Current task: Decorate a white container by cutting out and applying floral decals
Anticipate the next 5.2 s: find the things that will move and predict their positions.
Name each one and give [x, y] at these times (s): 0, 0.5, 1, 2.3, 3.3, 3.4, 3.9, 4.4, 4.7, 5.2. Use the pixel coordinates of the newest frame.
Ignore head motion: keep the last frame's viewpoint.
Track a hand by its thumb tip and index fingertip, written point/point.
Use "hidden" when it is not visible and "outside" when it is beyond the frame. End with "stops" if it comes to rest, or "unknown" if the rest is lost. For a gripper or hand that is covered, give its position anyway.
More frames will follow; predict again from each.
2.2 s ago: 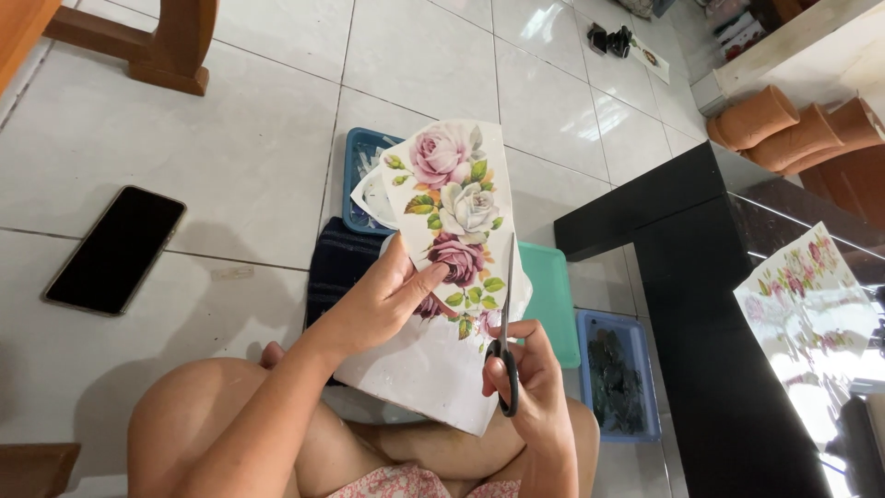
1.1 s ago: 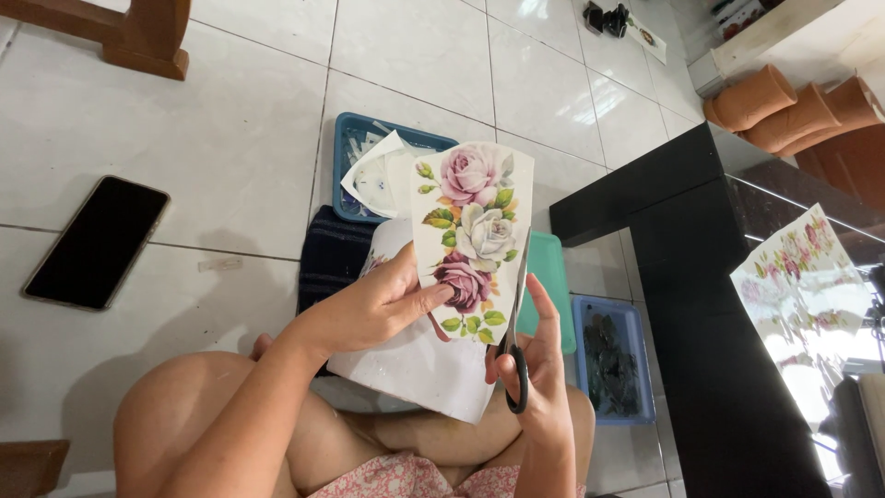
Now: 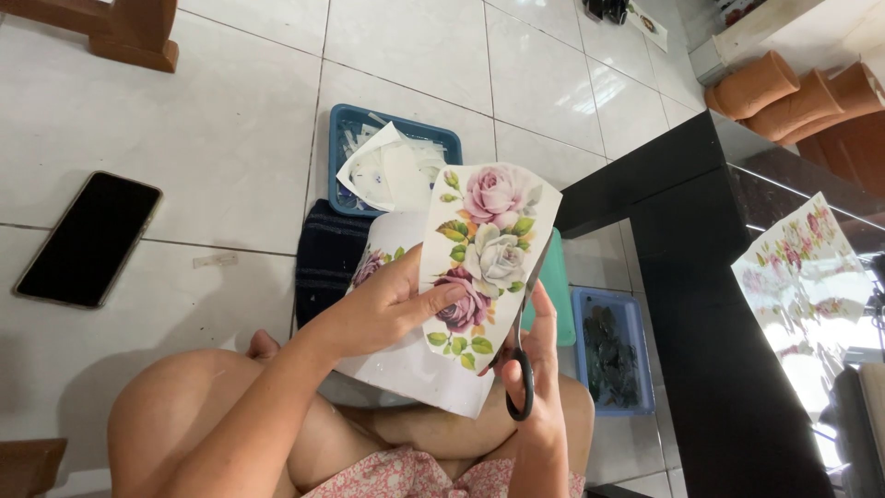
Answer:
rose decal cutout: [487, 260] [486, 258] [487, 267] [363, 196] [231, 86] [252, 88] [502, 248] [595, 333] [535, 288] [524, 285]
black-handled scissors: [516, 338] [519, 329] [520, 330] [541, 195] hidden hidden hidden hidden [295, 284] [277, 278]
left hand: [461, 290]/[478, 265] [465, 291]/[485, 256] [467, 296]/[484, 275] [342, 215]/[342, 185] [231, 140]/[222, 133] [247, 147]/[230, 132] [461, 278]/[455, 218] [427, 301]/[431, 268] [249, 237]/[257, 230] [301, 285]/[255, 272]
right hand: [509, 366]/[531, 280] [512, 349]/[536, 276] [513, 346]/[540, 276] [562, 193]/[549, 152] [286, 281]/[293, 257] [282, 298]/[282, 288] [545, 291]/[543, 246] [618, 349]/[614, 330] [560, 300]/[552, 288] [501, 286]/[510, 266]

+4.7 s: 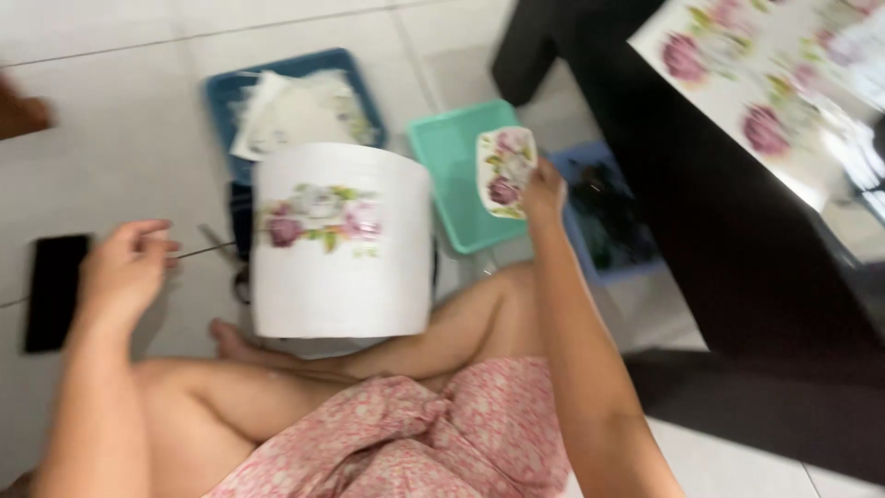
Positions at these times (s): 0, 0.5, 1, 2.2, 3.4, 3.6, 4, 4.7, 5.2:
rose decal cutout: [506, 172] [498, 173] [491, 165] [487, 166] stops
black-handled scissors: [232, 263] [244, 262] [240, 262] [215, 250] [181, 222] stops
left hand: [156, 239]/[168, 229] [262, 261]/[224, 264] [252, 260]/[232, 263] [219, 240]/[198, 243] [233, 131]/[282, 177] [239, 154]/[260, 170] [249, 153]/[254, 193] [261, 155]/[236, 192] [260, 155]/[239, 192]
right hand: [536, 172]/[526, 163] [473, 185]/[478, 159] [464, 174]/[473, 147] stops

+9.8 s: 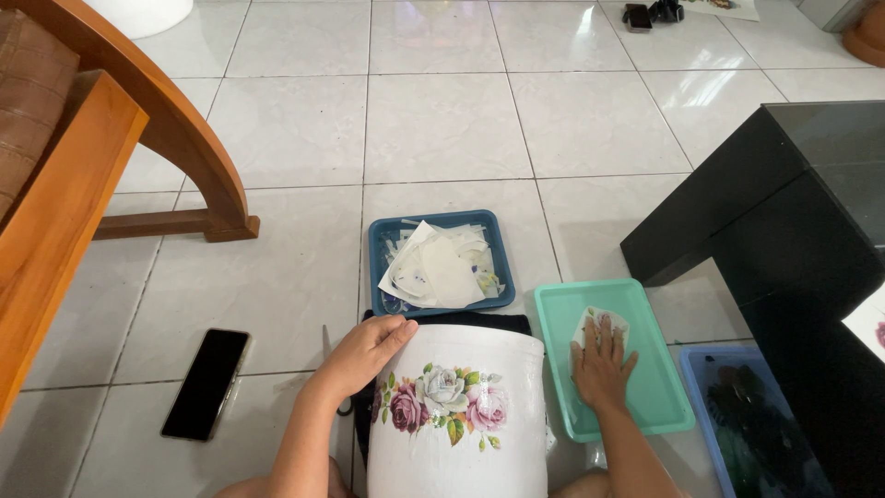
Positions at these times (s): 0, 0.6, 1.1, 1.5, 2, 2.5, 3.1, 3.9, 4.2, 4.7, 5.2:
left hand: [416, 321]/[383, 347] [415, 321]/[384, 348] [415, 322]/[382, 348] [415, 321]/[382, 347] [415, 322]/[382, 348] [417, 321]/[381, 348] [416, 321]/[381, 346] [412, 324]/[397, 357] [412, 325]/[406, 350] [416, 322]/[418, 335] [416, 320]/[385, 346]

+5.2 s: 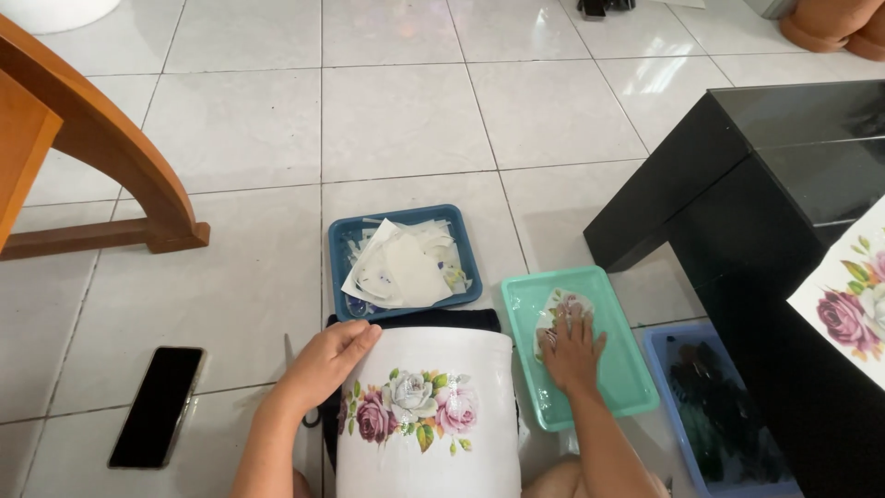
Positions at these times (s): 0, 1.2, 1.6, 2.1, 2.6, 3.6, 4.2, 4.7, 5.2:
left hand: [379, 325]/[347, 354] [376, 325]/[362, 364] stops

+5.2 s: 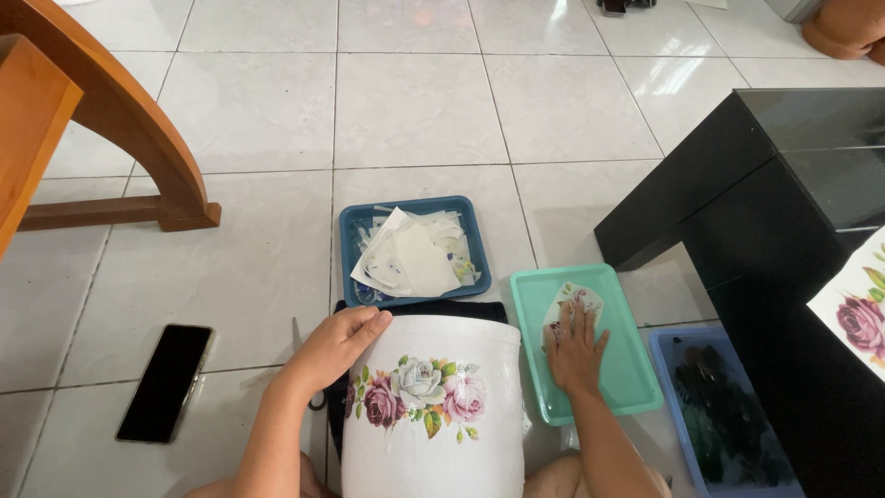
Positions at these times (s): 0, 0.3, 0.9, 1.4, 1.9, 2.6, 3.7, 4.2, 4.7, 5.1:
rose decal cutout: [574, 315] [572, 315] [572, 315] [573, 315] [573, 316] [574, 315] [571, 318] [556, 333] stops
white container with rose print: [433, 408] [433, 408] [433, 407] [433, 407] [432, 409] [433, 408] [429, 410] [410, 411] stops
left hand: [387, 314]/[369, 350] [386, 313]/[370, 350] [386, 313]/[370, 350] [387, 314]/[369, 350] [386, 315]/[372, 350] [386, 313]/[370, 350] [378, 310]/[391, 307] [348, 306]/[361, 312] [337, 311]/[348, 317] [381, 320]/[368, 333]
right hand: [548, 327]/[566, 304] [547, 328]/[566, 305] [548, 327]/[565, 305] [548, 329]/[566, 305] [548, 329]/[566, 305] [548, 327]/[566, 305] [556, 342]/[552, 325] [485, 384]/[489, 323] [508, 372]/[503, 382] [544, 352]/[513, 358]

